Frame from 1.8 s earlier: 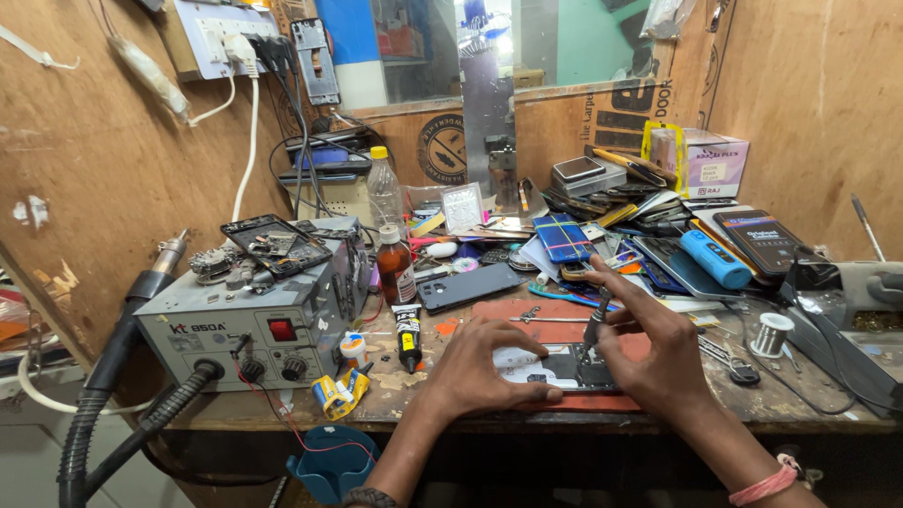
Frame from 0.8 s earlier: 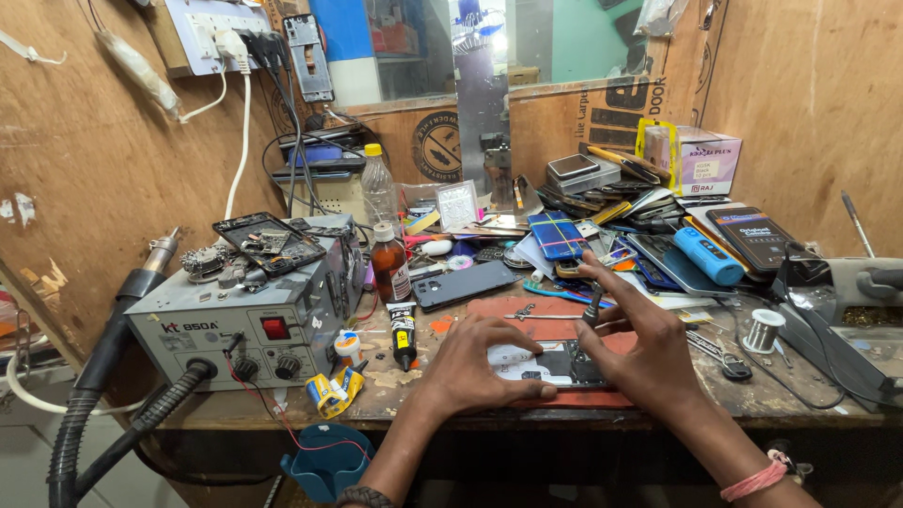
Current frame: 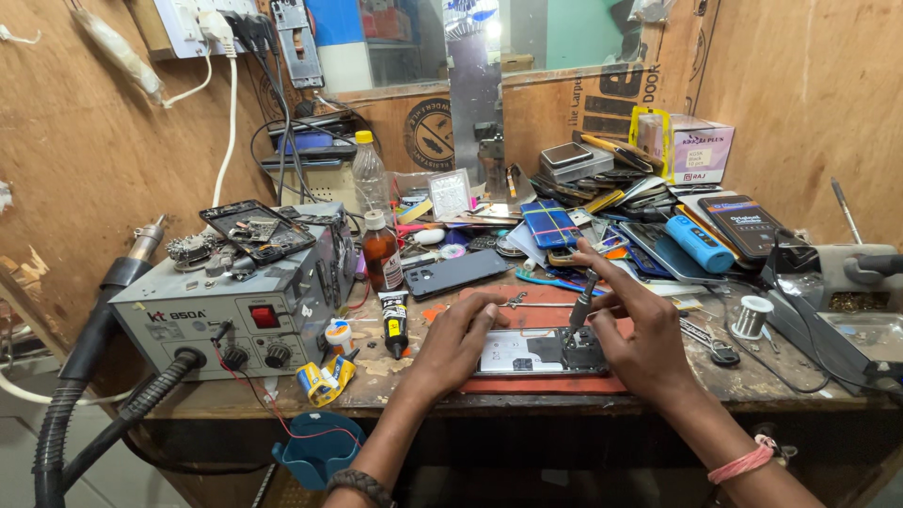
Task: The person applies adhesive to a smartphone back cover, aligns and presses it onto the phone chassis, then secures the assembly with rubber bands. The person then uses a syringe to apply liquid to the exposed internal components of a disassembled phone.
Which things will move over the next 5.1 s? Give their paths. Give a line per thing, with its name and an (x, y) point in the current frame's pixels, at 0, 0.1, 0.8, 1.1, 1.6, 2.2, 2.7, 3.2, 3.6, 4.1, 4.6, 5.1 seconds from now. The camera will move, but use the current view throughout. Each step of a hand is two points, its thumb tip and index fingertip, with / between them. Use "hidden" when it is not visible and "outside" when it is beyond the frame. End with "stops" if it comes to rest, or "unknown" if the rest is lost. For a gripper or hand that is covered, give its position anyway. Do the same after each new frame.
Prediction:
small grey precision screwdriver: (580, 309) (580, 307) (588, 298) (594, 291) (619, 280) (615, 285) (623, 301) (621, 310) (602, 320) (603, 315) (610, 309) (607, 316)
left hand: (493, 305)/(501, 298) (501, 314)/(505, 306) (518, 333)/(513, 326) (535, 339)/(530, 321) (475, 311)/(475, 308) (467, 305)/(482, 295) (537, 377)/(519, 337) stops
right hand: (587, 313)/(577, 249) (582, 313)/(579, 249) (578, 308)/(588, 244) (588, 298)/(605, 243) (612, 282)/(639, 233) (612, 280)/(629, 240) (618, 297)/(634, 253) (606, 309)/(622, 261) (575, 324)/(586, 275) (578, 321)/(587, 274) (589, 324)/(597, 268) (589, 329)/(592, 270)

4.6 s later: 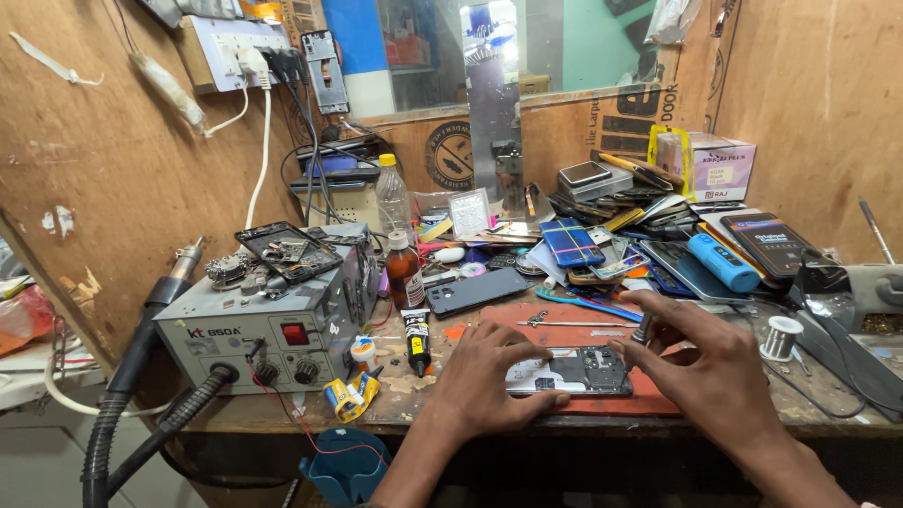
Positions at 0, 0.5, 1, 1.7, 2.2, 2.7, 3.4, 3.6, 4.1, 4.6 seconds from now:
small grey precision screwdriver: (641, 333) (637, 340) (637, 340) (628, 345) (623, 333) (632, 337) (635, 341) (657, 317) (660, 336) (662, 339)
right hand: (619, 347)/(626, 292) (619, 353)/(622, 294) (628, 349)/(623, 289) (634, 354)/(614, 288) (609, 341)/(603, 286) (626, 348)/(619, 281) (631, 358)/(622, 287) (638, 329)/(657, 264) (638, 343)/(662, 283) (640, 344)/(670, 285)

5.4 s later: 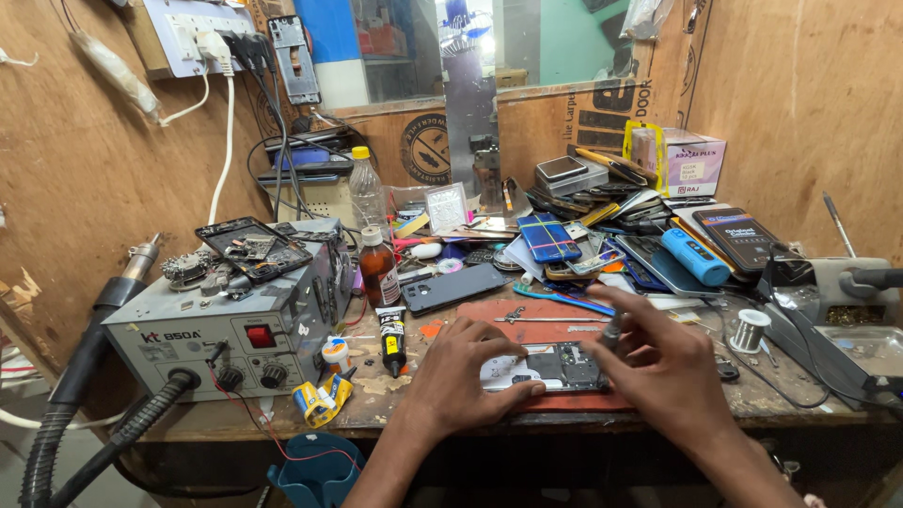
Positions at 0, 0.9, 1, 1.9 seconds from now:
small grey precision screwdriver: (611, 336) (609, 335) (626, 318) (593, 299)
left hand: (536, 391)/(518, 359) (537, 389)/(519, 357) (537, 389)/(517, 358) (493, 332)/(488, 328)
right hand: (585, 349)/(596, 286) (597, 346)/(601, 273) (611, 330)/(627, 262) (576, 308)/(612, 252)

